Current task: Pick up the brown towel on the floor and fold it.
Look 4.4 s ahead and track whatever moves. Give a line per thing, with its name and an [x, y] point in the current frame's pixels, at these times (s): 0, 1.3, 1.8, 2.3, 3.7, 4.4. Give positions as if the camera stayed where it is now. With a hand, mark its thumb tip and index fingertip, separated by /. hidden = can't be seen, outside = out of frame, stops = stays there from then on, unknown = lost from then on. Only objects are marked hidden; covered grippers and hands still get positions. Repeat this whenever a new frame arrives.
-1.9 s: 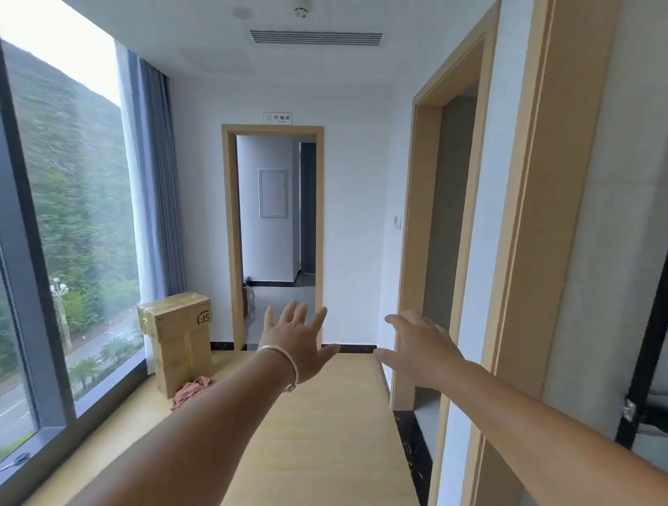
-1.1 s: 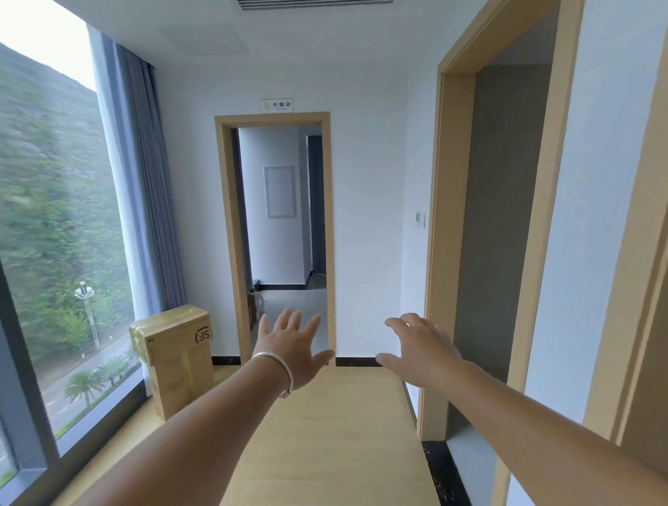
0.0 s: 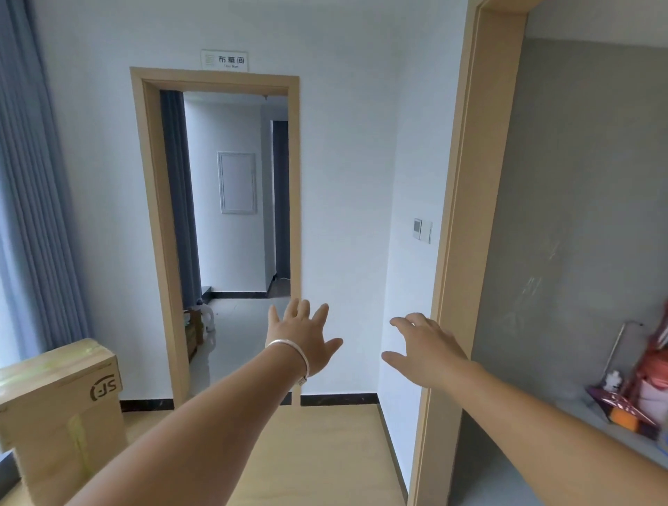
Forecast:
left hand: [341, 334]/[326, 298] [318, 257]/[310, 246] [247, 259]/[235, 250] [170, 285]/[150, 279] [117, 498]/outside outside
right hand: [384, 348]/[392, 317] [335, 259]/[337, 250] [265, 256]/[264, 248] [189, 270]/[180, 263] [112, 481]/[92, 492] outside

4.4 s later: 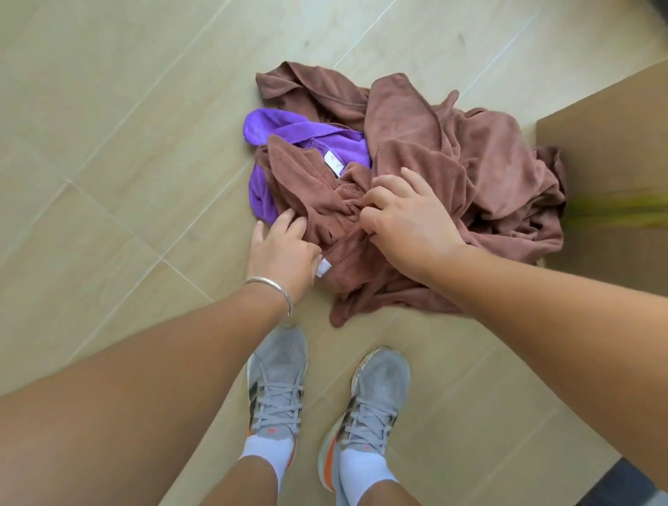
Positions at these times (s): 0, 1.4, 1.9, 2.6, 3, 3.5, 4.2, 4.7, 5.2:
brown towel: [332, 217] hidden outside [95, 208] [94, 193] [60, 223] outside hidden hidden

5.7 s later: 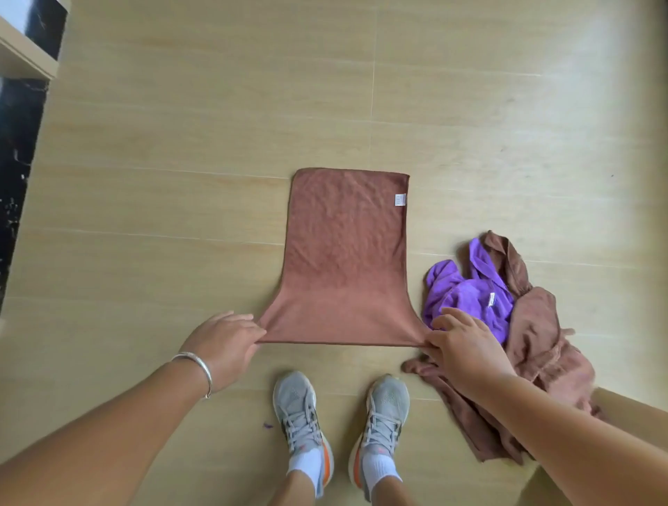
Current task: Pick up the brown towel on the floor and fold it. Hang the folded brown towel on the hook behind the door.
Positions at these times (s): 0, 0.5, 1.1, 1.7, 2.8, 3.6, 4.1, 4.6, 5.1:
brown towel: [344, 261] [346, 257] [348, 248] [346, 231] [333, 237] hidden hidden hidden hidden
left hand: [260, 336]/[269, 326] [286, 229]/[278, 235] [323, 243]/[324, 216] [322, 264]/[327, 239] [259, 214]/[258, 178] unknown
right hand: [420, 351]/[427, 345] [406, 236]/[418, 236] [377, 239]/[379, 218] [364, 265]/[361, 242] [418, 212]/[413, 190] unknown

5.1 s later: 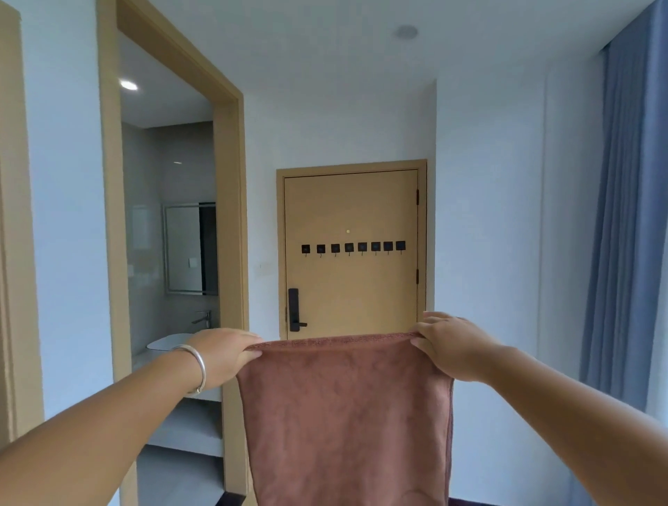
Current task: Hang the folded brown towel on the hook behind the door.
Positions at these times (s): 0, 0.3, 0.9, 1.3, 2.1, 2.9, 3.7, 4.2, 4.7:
brown towel: [348, 419] [349, 348] [324, 297] [330, 292] [329, 279] [302, 266] [304, 256] [295, 253] [293, 258]
left hand: [259, 347]/[250, 365] [285, 325]/[279, 332] [295, 296]/[292, 302] [294, 290]/[291, 292] [296, 277]/[294, 279] [280, 265]/[278, 266] [285, 257]/[291, 252] [288, 256]/[293, 250] [293, 265]/[298, 262]
right hand: [411, 332]/[405, 328] [399, 313]/[397, 311] [368, 288]/[370, 288] [355, 282]/[356, 282] [345, 271]/[345, 272] [319, 261]/[320, 263] [319, 251]/[317, 252] [317, 254]/[311, 251] [313, 261]/[311, 259]

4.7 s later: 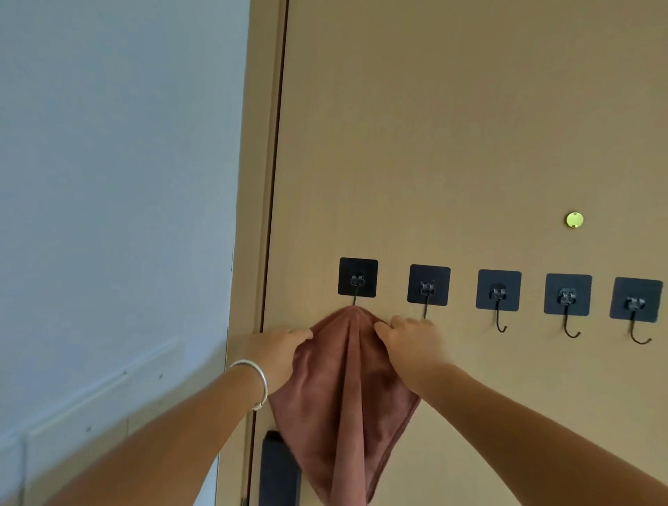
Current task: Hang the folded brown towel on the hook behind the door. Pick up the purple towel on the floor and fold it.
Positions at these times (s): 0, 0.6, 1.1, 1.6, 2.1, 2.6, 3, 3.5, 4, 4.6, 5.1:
brown towel: [347, 402] [342, 426] [342, 426] hidden hidden hidden hidden hidden hidden hidden hidden
left hand: [292, 345]/[316, 328] [310, 321]/[323, 297] [442, 333]/[446, 290] outside unknown
right hand: [390, 338]/[379, 321] [395, 370]/[386, 344] [501, 362]/[509, 322] outside unknown

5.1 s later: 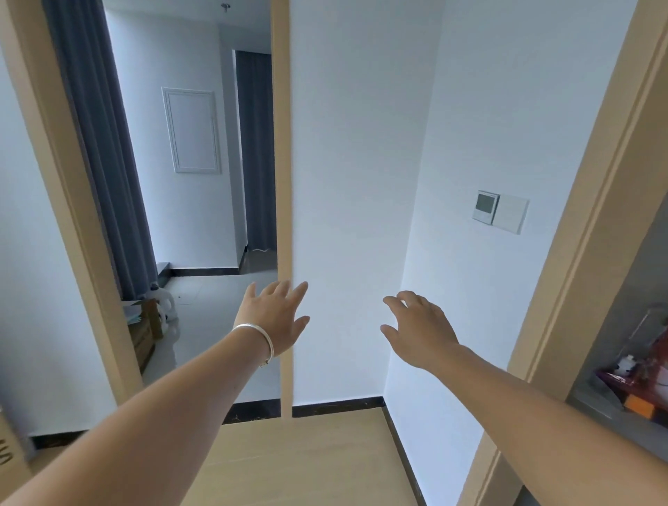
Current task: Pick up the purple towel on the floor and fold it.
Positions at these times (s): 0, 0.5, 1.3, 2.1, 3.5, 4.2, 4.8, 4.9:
left hand: [307, 312]/[304, 277] [296, 264]/[289, 241] [120, 270]/[105, 254] outside outside outside outside outside
right hand: [383, 321]/[386, 297] [355, 262]/[354, 247] [186, 256]/[182, 245] outside outside outside outside outside

